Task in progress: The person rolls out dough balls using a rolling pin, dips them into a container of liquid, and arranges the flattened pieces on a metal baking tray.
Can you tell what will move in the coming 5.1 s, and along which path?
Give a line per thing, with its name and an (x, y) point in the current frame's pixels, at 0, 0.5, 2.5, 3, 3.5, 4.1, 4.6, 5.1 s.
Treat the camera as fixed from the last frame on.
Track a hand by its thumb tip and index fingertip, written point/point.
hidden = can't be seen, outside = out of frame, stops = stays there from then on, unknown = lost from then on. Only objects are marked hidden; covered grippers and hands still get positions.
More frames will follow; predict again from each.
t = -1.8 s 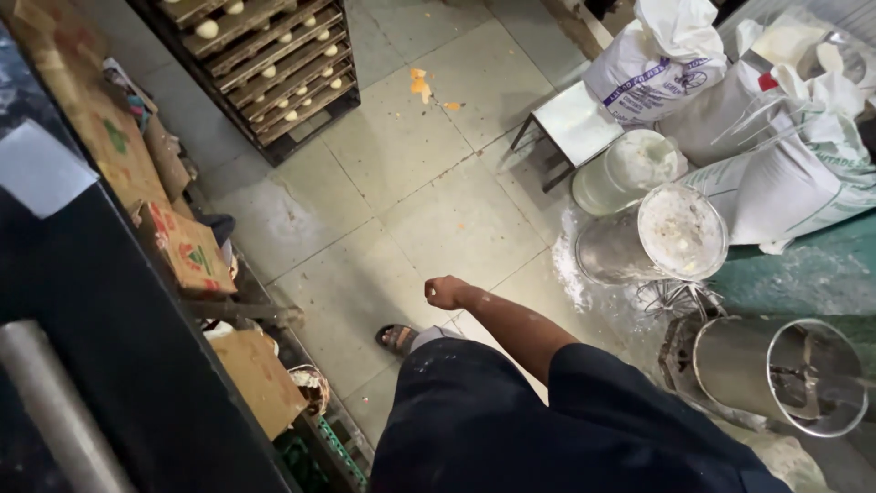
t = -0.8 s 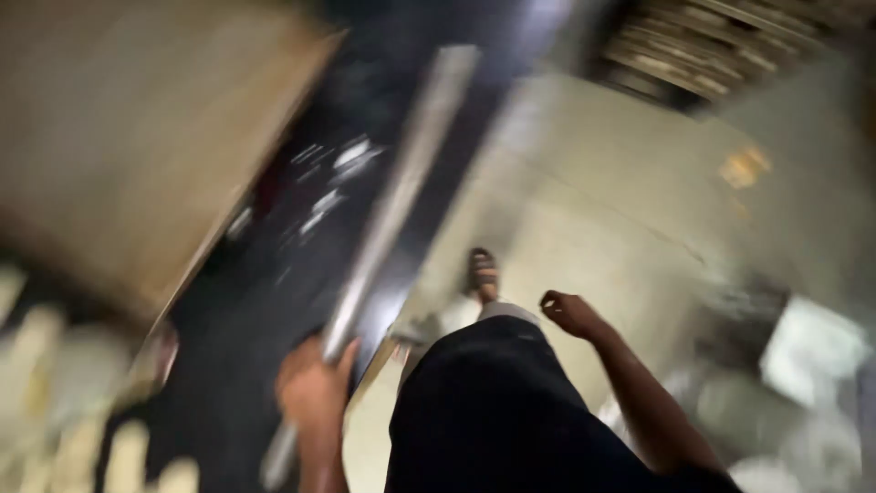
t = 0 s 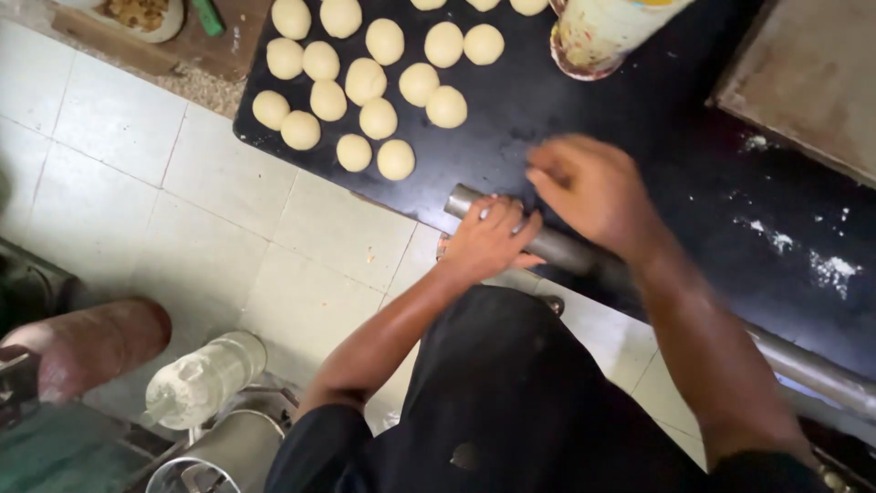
long metal rolling pin: (684, 312) (689, 296) (639, 281) (663, 305) (635, 325) (662, 265) (623, 314) (671, 246)
dough ball: (446, 107) (427, 93) hidden (825, 266) (829, 313) stops
left hand: (540, 260)/(535, 214) (539, 256)/(534, 212) (514, 247)/(511, 200) (591, 296)/(595, 253) (574, 305)/(578, 262) (619, 214)/(602, 182) (564, 292)/(579, 258) (631, 176)/(629, 142)
right hand: (535, 175)/(538, 158) (425, 114)/(426, 80) unknown

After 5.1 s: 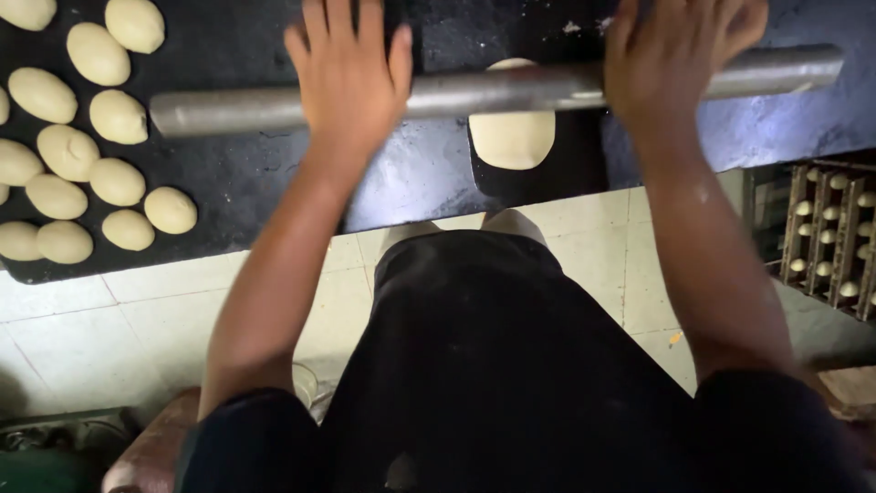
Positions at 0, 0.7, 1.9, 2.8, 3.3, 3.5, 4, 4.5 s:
long metal rolling pin: (500, 92) (509, 163) (484, 195) (472, 196) (448, 188) (452, 187) (486, 140) (486, 191)
dough ball: (512, 118) (519, 115) (528, 12) outside stops
dough ball: (134, 22) (134, 22) (134, 22) (103, 7) (425, 70) (505, 108) (526, 113) (526, 113)
left hand: (404, 44)/(378, 6) (436, 185)/(409, 140) (424, 215)/(401, 164) (431, 214)/(417, 171) (409, 186)/(406, 157) (426, 203)/(402, 154) (436, 166)/(394, 108) (434, 217)/(430, 168)

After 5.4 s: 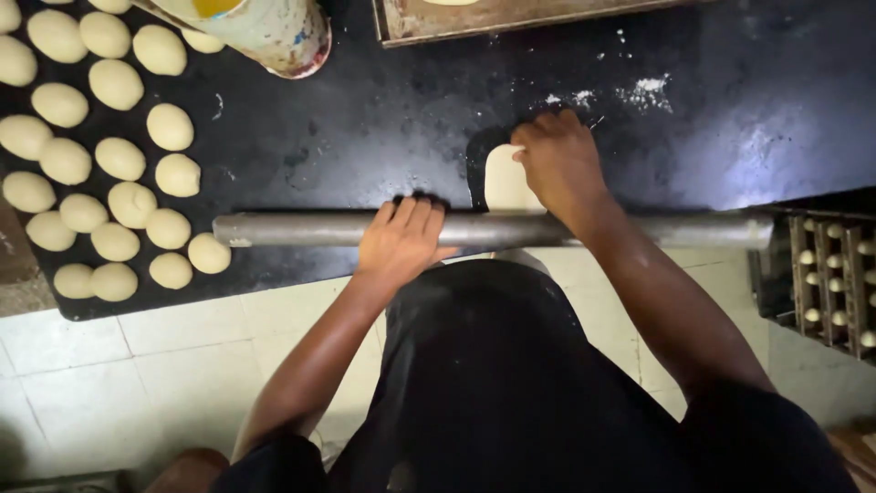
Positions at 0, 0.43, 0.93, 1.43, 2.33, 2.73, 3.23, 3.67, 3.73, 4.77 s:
long metal rolling pin: (493, 230) (466, 239) (465, 239) (468, 241) (464, 238) (466, 231) (476, 236) (529, 217) (526, 198) (511, 113)
dough ball: (513, 181) (525, 194) (538, 185) outside stops
dough ball: (170, 126) (170, 126) (170, 126) (170, 126) (142, 126) (490, 157) (563, 128) (537, 144) stops
left hand: (450, 249)/(437, 208) (447, 257)/(436, 212) (443, 257)/(431, 210) (438, 261)/(426, 217) (454, 239)/(447, 210) (454, 249)/(446, 209) (454, 251)/(445, 206) (468, 229)/(442, 186) (476, 215)/(444, 169) (464, 70)/(443, 41)
right hand: (515, 160)/(513, 147) (566, 188)/(563, 171) (560, 172)/(568, 148) outside (161, 145)/(124, 130) (493, 181)/(495, 150) (551, 157)/(556, 132) (623, 205)/(628, 186) (618, 172)/(623, 143) (624, 54)/(626, 27)

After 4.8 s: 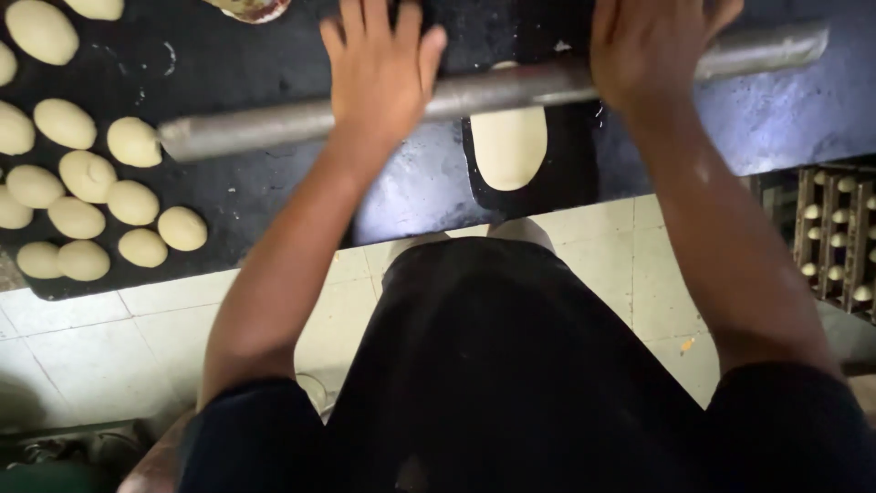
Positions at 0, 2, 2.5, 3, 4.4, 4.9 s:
long metal rolling pin: (495, 90) (455, 204) (461, 218) (481, 207) (447, 144) (469, 182)
dough ball: (134, 141) (134, 141) (134, 141) (134, 154) (492, 122) (492, 122)
left hand: (440, 45)/(415, 13) (437, 226)/(409, 184) (442, 232)/(427, 208) (452, 212)/(446, 184) (441, 137)/(406, 99) (434, 206)/(418, 158)
right hand: (617, 17)/outside outside (442, 138)/(447, 118) (154, 167)/(109, 149) (578, 80)/(586, 38) (578, 175)/(591, 130)

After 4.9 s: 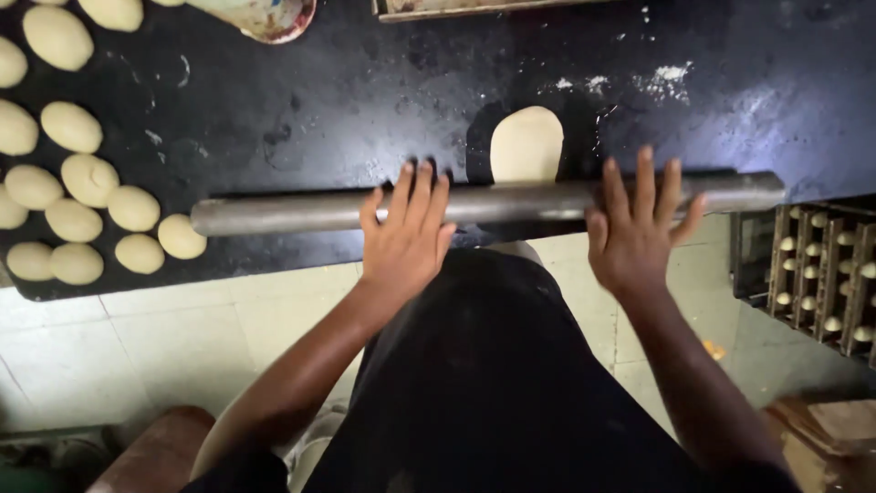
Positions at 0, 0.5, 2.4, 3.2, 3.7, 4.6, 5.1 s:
long metal rolling pin: (489, 204) (490, 103) (459, 220) (462, 196) (457, 217) (491, 153) (489, 224)
dough ball: (112, 10) (112, 10) (112, 10) (326, 87) (470, 139) (548, 134) (548, 134)
left hand: (453, 226)/(440, 178) (436, 27)/(413, 14) (443, 243)/(421, 208) (461, 236)/(458, 184) (445, 233)/(430, 197) (464, 180)/(423, 137) (454, 245)/(460, 200)
right hand: (596, 204)/(610, 160) (632, 14)/outside unknown

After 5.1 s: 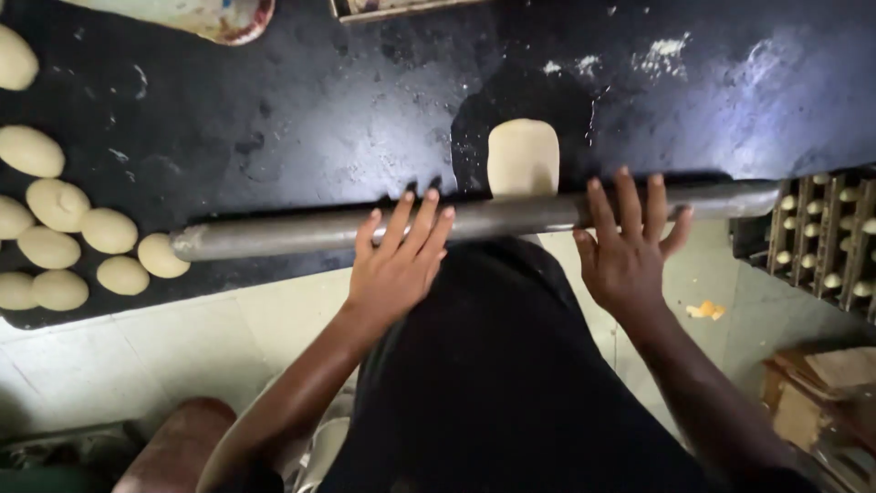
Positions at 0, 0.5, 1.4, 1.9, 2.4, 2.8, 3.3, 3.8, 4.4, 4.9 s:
long metal rolling pin: (479, 219) (472, 101) (437, 218) (456, 217) (427, 227) (429, 225) (432, 218) (435, 212) (467, 169) (460, 175)
dough ball: (523, 160) (523, 160) (506, 158) (576, 87) outside hidden hidden hidden hidden hidden
dough ball: (162, 255) (162, 255) (162, 255) (162, 255) (162, 255) (162, 255) (149, 305) (562, 70) (512, 121) (512, 121)
left hand: (446, 244)/(447, 200) (448, 62)/(411, 26) (420, 241)/(403, 194) (422, 236)/(403, 191) (412, 243)/(387, 204) (439, 234)/(429, 206) (438, 211)/(434, 189) (438, 239)/(424, 189) (447, 185)/(403, 139) (433, 186)/(412, 141)
right hand: (580, 219)/(594, 174) (588, 23)/outside (535, 143)/(537, 115) (613, 46)/(638, 2) outside (170, 245)/(153, 226) (174, 310)/(124, 292) (556, 94)/(567, 65) (599, 111)/(612, 68) (598, 130)/(605, 94)

